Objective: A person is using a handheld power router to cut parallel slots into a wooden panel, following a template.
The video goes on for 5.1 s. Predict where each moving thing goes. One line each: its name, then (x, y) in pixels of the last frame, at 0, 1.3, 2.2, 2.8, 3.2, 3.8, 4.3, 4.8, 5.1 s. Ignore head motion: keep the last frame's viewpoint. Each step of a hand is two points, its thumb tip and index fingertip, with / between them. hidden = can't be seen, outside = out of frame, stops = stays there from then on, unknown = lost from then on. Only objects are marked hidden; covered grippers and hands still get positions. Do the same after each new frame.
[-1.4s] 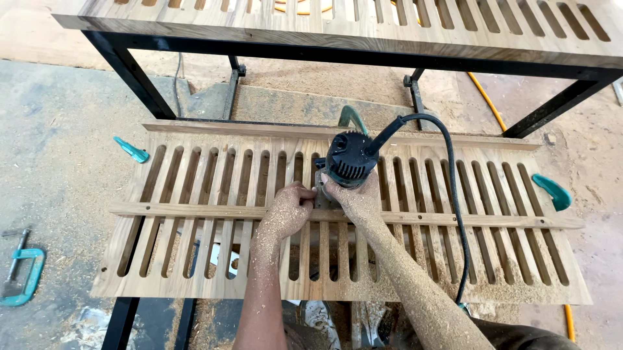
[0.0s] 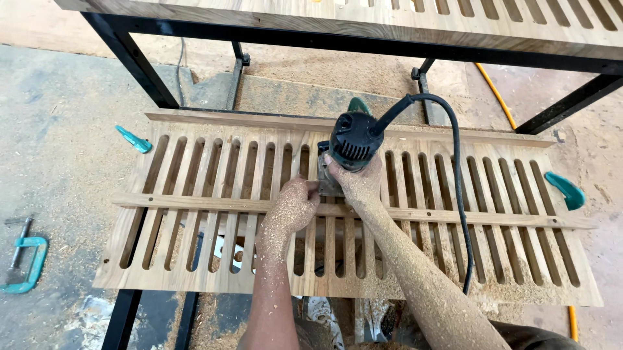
black and teal handheld power router: (351, 147) (358, 122) (356, 118) (362, 118) (362, 136) (362, 151) (363, 156) (362, 147) (364, 131)
left hand: (318, 194)/(323, 195) (330, 170)/(324, 163) (328, 165)/(323, 162) (332, 167)/(329, 164) (333, 187)/(328, 185) (315, 200)/(321, 200) (299, 184)/(304, 172) (309, 180)/(306, 172) (319, 176)/(316, 171)
right hand: (316, 158)/(350, 137) (326, 131)/(350, 117) (325, 130)/(351, 111) (325, 132)/(354, 110) (325, 147)/(356, 125) (327, 162)/(356, 137) (323, 167)/(357, 139) (327, 157)/(358, 131) (328, 146)/(357, 122)

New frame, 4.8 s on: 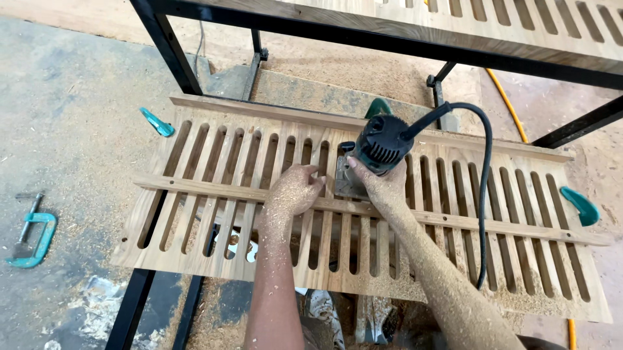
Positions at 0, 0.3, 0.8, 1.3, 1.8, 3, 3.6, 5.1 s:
black and teal handheld power router: (378, 151) (380, 135) (377, 126) (376, 123) (375, 128) (372, 159) (374, 121) (386, 145)
left hand: (322, 179)/(318, 171) (331, 176)/(328, 171) (345, 172)/(341, 163) (340, 164)/(339, 160) (343, 173)/(341, 169) (319, 177)/(331, 173) (336, 169)/(334, 165) (397, 127)/(387, 120)
right hand: (342, 158)/(374, 134) (344, 147)/(374, 126) (348, 137)/(375, 115) (339, 133)/(367, 113) (338, 140)/(368, 119) (335, 166)/(369, 142) (341, 130)/(368, 111) (336, 161)/(366, 132)

